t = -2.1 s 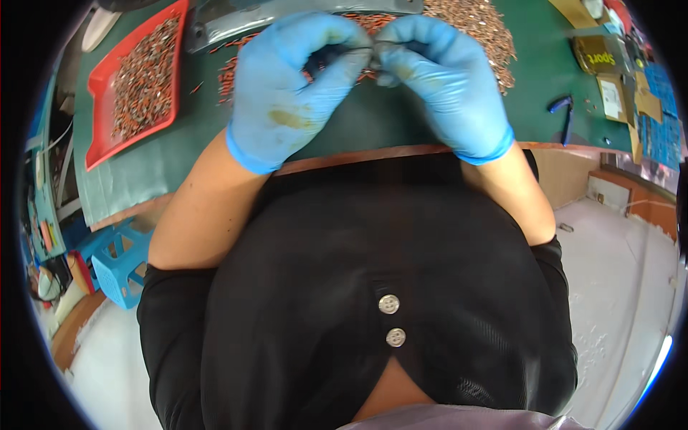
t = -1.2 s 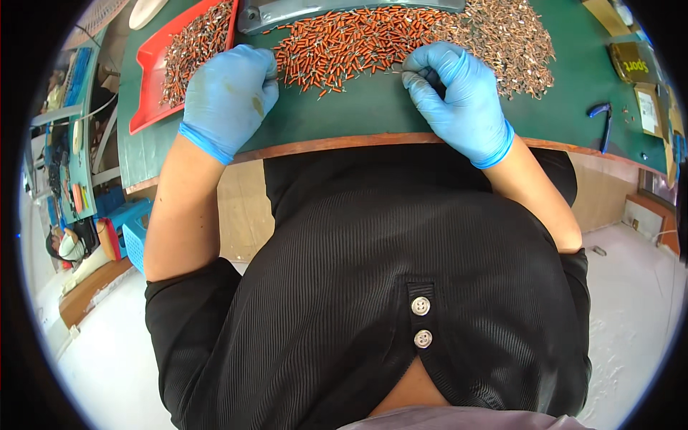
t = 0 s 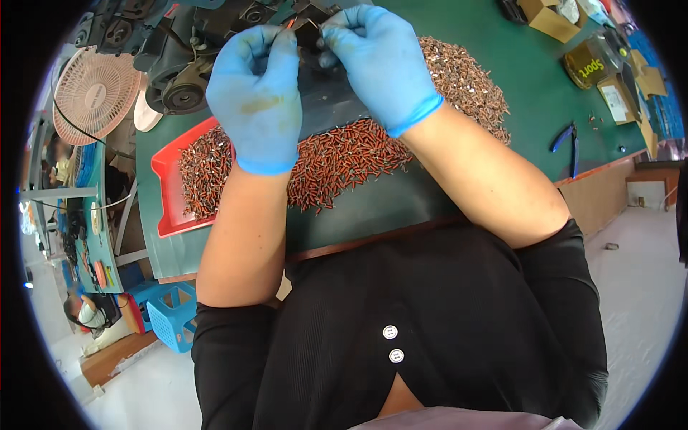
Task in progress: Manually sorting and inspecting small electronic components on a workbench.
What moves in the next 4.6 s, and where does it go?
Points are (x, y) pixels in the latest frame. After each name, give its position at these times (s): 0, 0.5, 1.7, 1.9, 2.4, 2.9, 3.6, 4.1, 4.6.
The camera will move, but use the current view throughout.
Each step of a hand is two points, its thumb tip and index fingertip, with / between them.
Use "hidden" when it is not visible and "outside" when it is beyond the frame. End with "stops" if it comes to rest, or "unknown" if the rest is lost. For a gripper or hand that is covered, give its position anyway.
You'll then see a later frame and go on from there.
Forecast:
small metal contact with copper lead: hidden hidden hidden hidden hidden (403, 129) (392, 132) (380, 156) (392, 155)
left hand: (287, 37)/(283, 36) (295, 37)/(287, 37) (295, 37)/(288, 38) (295, 29)/(285, 30) (166, 150)/(162, 150) (359, 147)/(355, 127) (359, 144)/(363, 127) (374, 167)/(371, 152) (299, 196)/(295, 187)
right hand: (319, 37)/(320, 34) (319, 20)/(329, 25) (315, 24)/(324, 28) (343, 34)/(343, 39) (424, 140)/(420, 130) (406, 136)/(399, 121) (395, 139)/(392, 126) (387, 164)/(379, 158) (399, 158)/(400, 150)

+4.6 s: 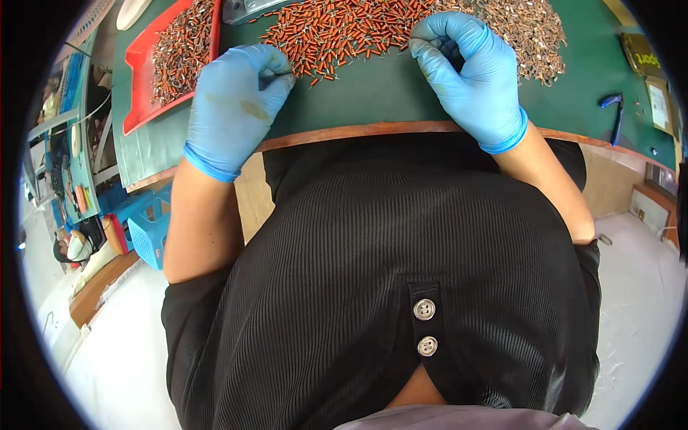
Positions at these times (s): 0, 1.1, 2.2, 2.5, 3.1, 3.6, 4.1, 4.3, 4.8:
orange wire coil: (294, 75) (341, 30) outside outside outside hidden hidden hidden hidden
small metal contact with copper lead: (410, 43) (351, 19) hidden hidden outside hidden hidden hidden hidden
small metal contact with copper lead: hidden hidden hidden hidden hidden hidden hidden (427, 23) (412, 10)
left hand: (287, 81)/(283, 70) (317, 32)/(342, 26) outside outside outside (147, 39)/(144, 39) (289, 3)/outside (394, 31)/(388, 12) (399, 20)/(404, 7)
right hand: (417, 48)/(420, 38) (363, 38)/(373, 23) unknown

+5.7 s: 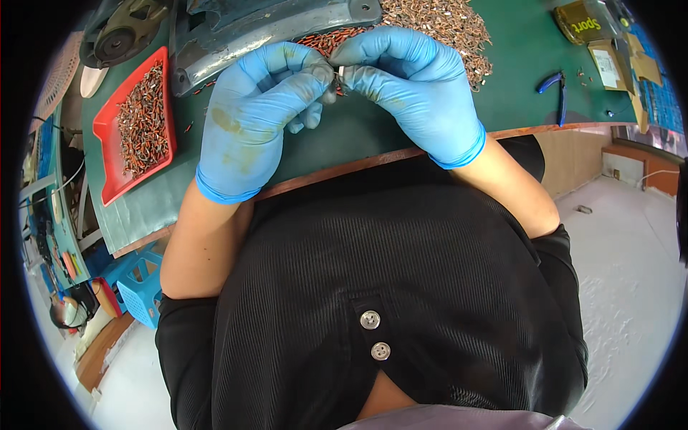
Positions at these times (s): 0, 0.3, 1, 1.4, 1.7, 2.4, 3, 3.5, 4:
small metal contact with copper lead: (340, 71) (335, 70) (330, 75) (334, 103) (332, 103) (319, 71) hidden hidden hidden
left hand: (315, 82)/(324, 69) (313, 80)/(322, 65) (315, 84)/(314, 67) (231, 127)/(230, 118) (265, 141)/(261, 132) (270, 88)/(272, 79) (271, 129)/(270, 122) (417, 94)/(420, 89) (374, 88)/(374, 78)
right hand: (349, 82)/(333, 52) (349, 83)/(335, 62) (342, 88)/(331, 79) (349, 101)/(349, 99) (347, 101)/(346, 100) (334, 77)/(326, 63) (318, 42)/(315, 28) (448, 22)/(451, 21) (410, 47)/(408, 39)

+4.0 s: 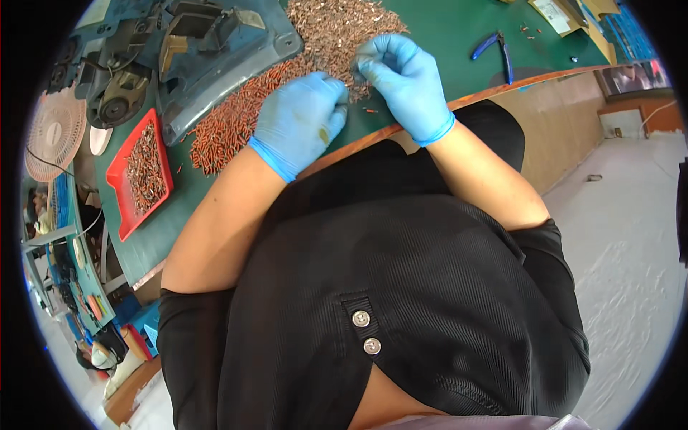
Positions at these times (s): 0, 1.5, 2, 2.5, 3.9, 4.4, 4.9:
small metal contact with copper lead: hidden (267, 42) (240, 21) (233, 22) hidden hidden hidden
orange wire coil: hidden (253, 57) (235, 26) (229, 24) hidden hidden hidden
left hand: (340, 109)/(338, 101) (250, 69)/(243, 65) (237, 38)/(230, 41) (230, 38)/(226, 36) (134, 190)/(124, 192) (158, 218)/(145, 204) (159, 214)/(145, 197)
right hand: (362, 64)/(358, 57) (279, 50)/(279, 47) (247, 20)/(260, 22) (240, 22)/(253, 23) (383, 37)/(386, 26) (443, 55)/(439, 42) (481, 50)/(477, 42)

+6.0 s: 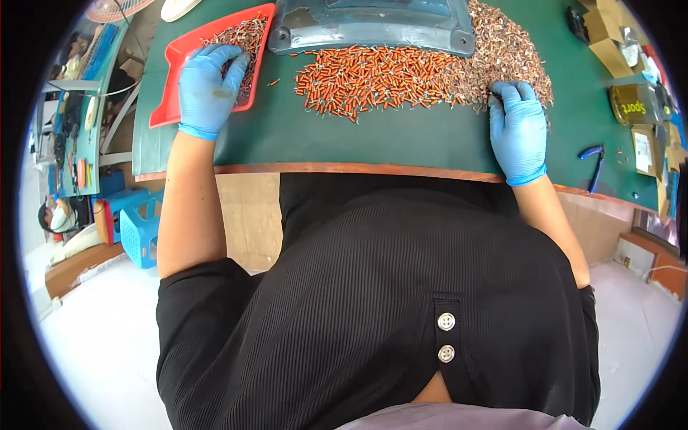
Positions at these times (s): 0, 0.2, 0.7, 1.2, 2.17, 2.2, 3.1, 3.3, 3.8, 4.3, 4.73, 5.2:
small metal contact with copper lead: hidden hidden hidden hidden (440, 78) (440, 77) (430, 89) (436, 90) (430, 85) (419, 87) (405, 92) (402, 104)
left hand: (241, 56)/(237, 51) (239, 61)/(236, 50) (233, 81)/(237, 71) (332, 48)/(335, 37) (433, 84)/(434, 76) (432, 83)/(434, 75) (417, 94)/(429, 91) (415, 94)/(422, 88) (419, 94)/(422, 76) (405, 88)/(414, 74) (348, 49)/(364, 40) (323, 102)/(327, 93)
right hand: (496, 97)/(496, 86) (488, 97)/(487, 84) (474, 84)/(474, 77) (471, 77)/(471, 61) (448, 87)/(445, 70) (448, 87)/(446, 70) (436, 92)/(429, 71) (427, 114)/(423, 102) (433, 100)/(439, 90) (427, 102)/(419, 85) (418, 110)/(420, 98) (416, 113)/(418, 106)

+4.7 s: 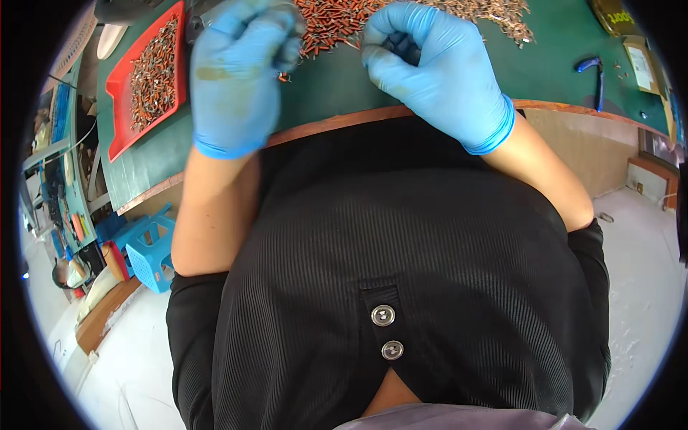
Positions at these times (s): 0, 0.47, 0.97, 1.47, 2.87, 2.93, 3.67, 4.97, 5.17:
small metal contact with copper lead: (355, 46) (359, 61) (328, 47) outside hidden hidden hidden hidden hidden
orange wire coil: hidden (288, 82) (310, 57) (319, 7) outside outside hidden hidden hidden
left hand: (280, 23)/(295, 9) (278, 85)/(278, 74) (301, 68)/(299, 55) (314, 20)/(305, 9) outside outside outside (365, 59)/(369, 44) (378, 69)/(380, 51)
right hand: (375, 61)/(373, 48) (377, 66)/(376, 58) (344, 54)/(353, 42) (330, 2)/outside unknown

